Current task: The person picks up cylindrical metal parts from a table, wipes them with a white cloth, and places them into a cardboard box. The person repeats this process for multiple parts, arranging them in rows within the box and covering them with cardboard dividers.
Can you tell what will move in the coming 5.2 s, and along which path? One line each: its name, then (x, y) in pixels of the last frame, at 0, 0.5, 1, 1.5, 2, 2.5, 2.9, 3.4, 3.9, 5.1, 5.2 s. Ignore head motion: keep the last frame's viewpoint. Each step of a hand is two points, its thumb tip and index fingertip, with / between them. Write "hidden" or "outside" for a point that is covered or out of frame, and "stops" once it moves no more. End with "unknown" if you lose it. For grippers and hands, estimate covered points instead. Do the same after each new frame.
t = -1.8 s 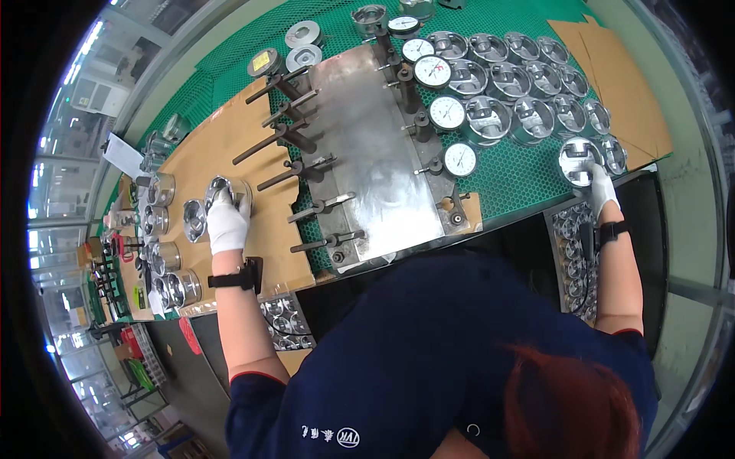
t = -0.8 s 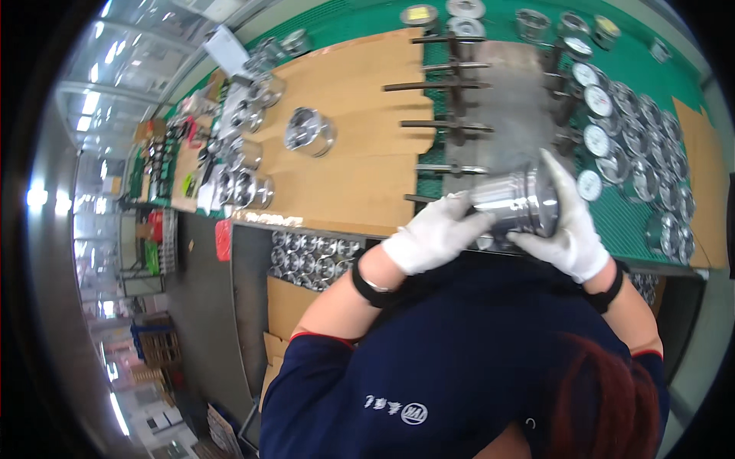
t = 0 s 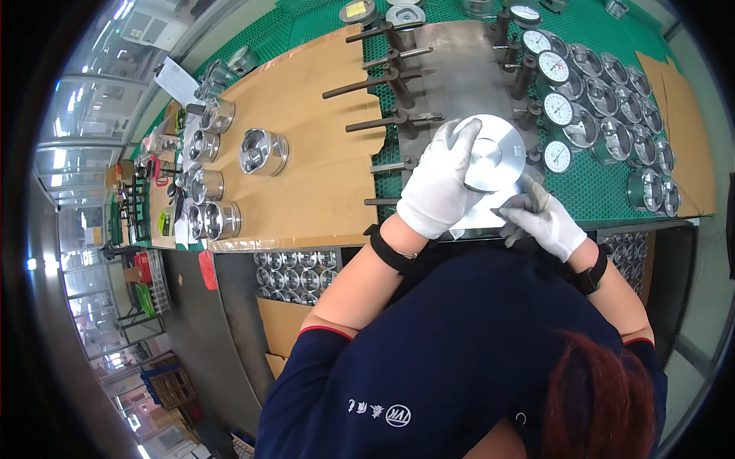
silver metal piston: (491, 154) (489, 149) (488, 149) (592, 208) (616, 189) (619, 187) stops
silver metal piston: (222, 219) (222, 219) (222, 219) (222, 219) (223, 218) (289, 210) (476, 192) (489, 169) (490, 149) (606, 197) (596, 194)
left hand: (482, 187)/(479, 124) (486, 181)/(479, 117) (488, 181)/(478, 117) (361, 143)/(345, 116) (229, 203)/(214, 206) (272, 189)/(283, 194) (433, 222)/(435, 201) (484, 198)/(479, 137) (491, 182)/(481, 117) (279, 168)/(261, 160) (277, 165)/(259, 158)
right hand: (506, 214)/(512, 174) (503, 211)/(514, 169) (502, 210)/(514, 168) (620, 206)/(601, 181) (628, 191)/(619, 189) (607, 174)/(610, 153) (481, 235)/(500, 138) (505, 215)/(515, 161) (505, 212)/(510, 169) (615, 202)/(609, 193) (602, 195)/(596, 191)

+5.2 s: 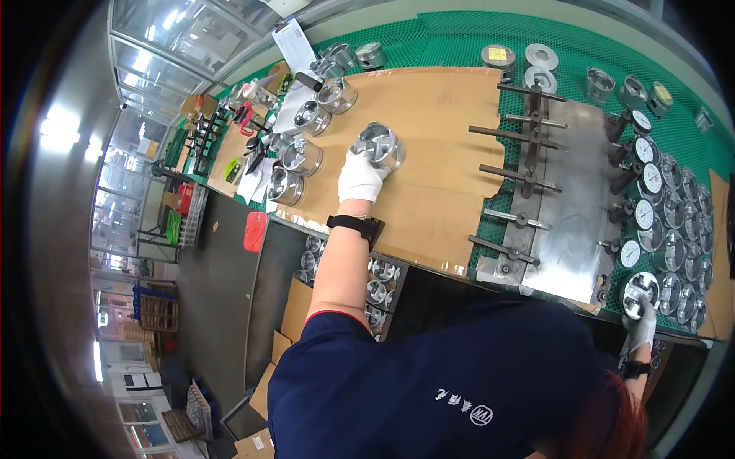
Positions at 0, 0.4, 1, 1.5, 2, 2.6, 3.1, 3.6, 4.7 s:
silver metal piston: (379, 149) (326, 137) (331, 123) hidden hidden hidden hidden hidden hidden
left hand: (383, 169)/(368, 155) (336, 144)/(329, 138) (339, 136)/(318, 121) (309, 281)/(293, 271) (321, 402)/(311, 398) (368, 393)/(368, 390) (372, 396)/(370, 394) (376, 376)/(374, 376) (390, 341)/(392, 331)
right hand: (646, 297)/(641, 292) (646, 298)/(644, 294) (611, 368)/(613, 366) (558, 323)/(561, 318) (464, 328)/(466, 319) (388, 322)/(388, 315) (393, 297)/(393, 291) (405, 300)/(392, 291) (394, 296)/(380, 289)

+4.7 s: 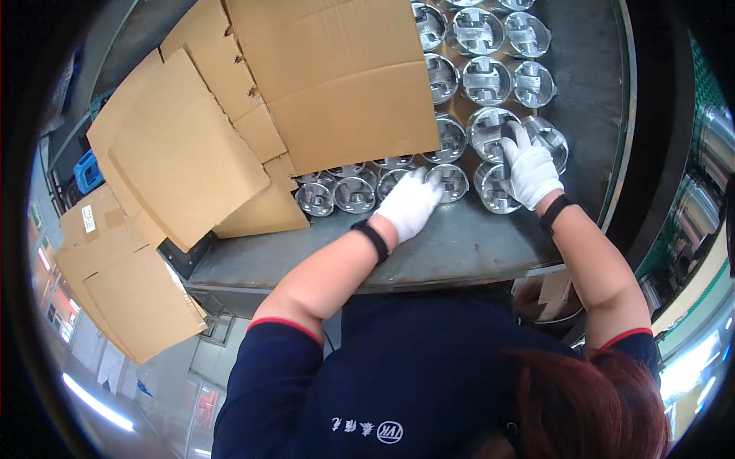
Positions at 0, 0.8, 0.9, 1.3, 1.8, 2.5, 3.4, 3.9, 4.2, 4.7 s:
bunch of silver pistons: (514, 155) (548, 212) (551, 215) (566, 234) (677, 396) (698, 282) (699, 309) (704, 290) (702, 290) hidden
bunch of silver pistons: hidden (470, 111) (473, 109) (475, 108) (458, 185) (698, 340) (725, 268) (725, 268) (725, 268) hidden
left hand: (426, 201)/(437, 186) (482, 139)/(490, 103) (487, 129)/(485, 89) (503, 130)/(482, 102) (476, 211)/(459, 150) (688, 348)/(709, 325) unknown
right hand: (508, 179)/(505, 141) (546, 247)/(572, 201) (548, 253)/(575, 205) (562, 274)/(599, 229) unknown

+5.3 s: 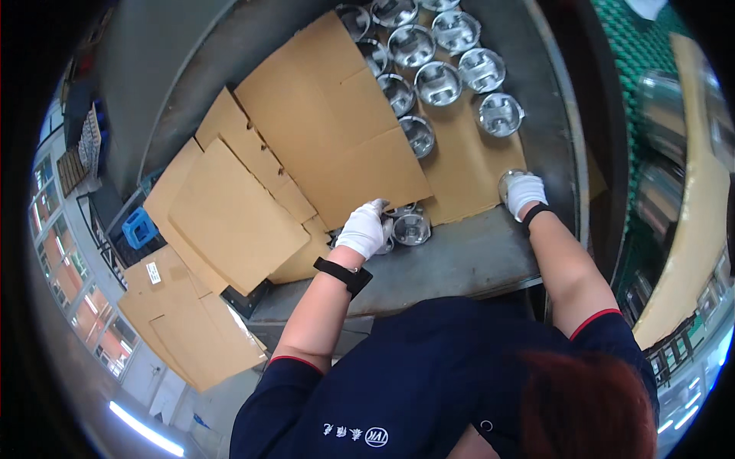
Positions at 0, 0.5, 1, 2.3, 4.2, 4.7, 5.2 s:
brown cardboard sheet: (333, 124) (321, 126) (323, 134) (319, 102) stops
silver metal piston: (517, 187) (493, 167) (495, 172) hidden hidden hidden hidden
bunch of silver pistons: hidden hidden hidden (450, 157) (624, 396) (694, 298) (709, 306)
bunch of silver pistons: hidden hidden hidden (432, 61) (301, 266) (639, 320) (716, 233)
left hand: (390, 221)/(384, 203) (421, 182)/(422, 167) (310, 207)/(299, 211) (432, 67)/(457, 40) (318, 274)/(285, 245) (627, 332)/(670, 289) (705, 245)/(731, 214)
right hand: (513, 187)/(515, 181) (498, 164)/(491, 153) (492, 147)/(461, 128) (430, 169)/(418, 156) (593, 400)/(659, 347) (683, 308)/(703, 280) (704, 298)/(729, 283)

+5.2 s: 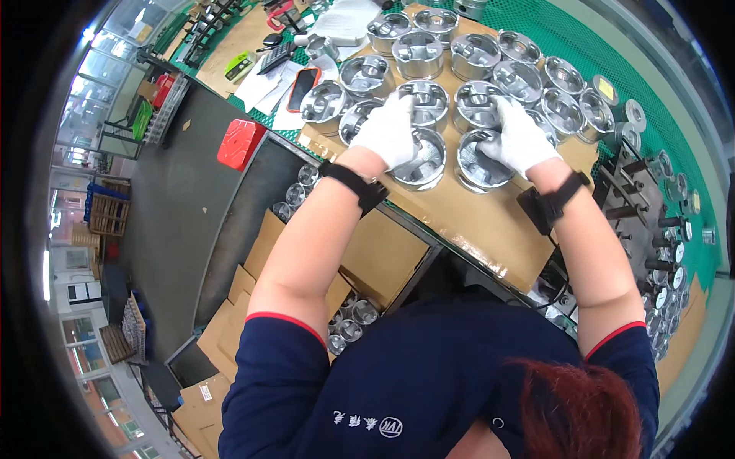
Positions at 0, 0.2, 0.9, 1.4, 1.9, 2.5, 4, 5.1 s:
bunch of silver pistons: (302, 186) (302, 186) (302, 186) (308, 188) (313, 191) (341, 213) (513, 218) (513, 218)
silver metal piston: hidden hidden hidden hidden hidden hidden (521, 298) (627, 314)
left hand: (414, 141)/(406, 104) (372, 158)/(356, 125) (320, 258)/(312, 247) (332, 189)/(315, 177) (323, 202)/(318, 187) (356, 217)/(349, 209) (510, 272)/(547, 251) outside
right hand: (485, 140)/(492, 97) (436, 217)/(443, 184) (507, 258)/(521, 201) (515, 282)/(540, 220) (493, 280)/(523, 235) (493, 263)/(502, 206) (546, 363)/(555, 344) (607, 324)/(643, 302)

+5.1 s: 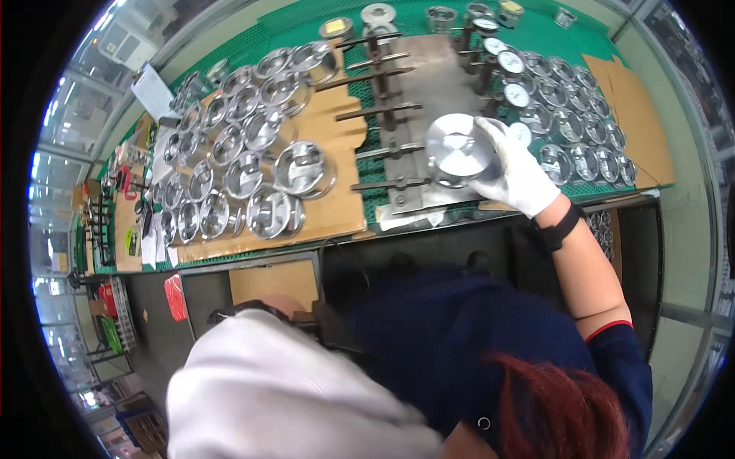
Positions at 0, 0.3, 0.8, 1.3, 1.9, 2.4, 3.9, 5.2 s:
bunch of silver pistons: hidden (574, 151) (531, 142) (523, 140) (524, 140) (624, 234) (575, 386) (544, 344)
left hand: outside (421, 235)/(431, 218) (500, 282)/(501, 270) (541, 262)/(535, 249) (532, 271)/(523, 258) (573, 188)/(566, 171) (594, 335)/(601, 328) (604, 280)/(613, 265)
right hand: (475, 178)/(482, 121) (570, 161)/(574, 140) (535, 142)/(523, 124) (519, 144)/(515, 122) (521, 148)/(515, 124) (623, 254)/(630, 229) (568, 384)/(573, 381) (545, 383)/(550, 377)

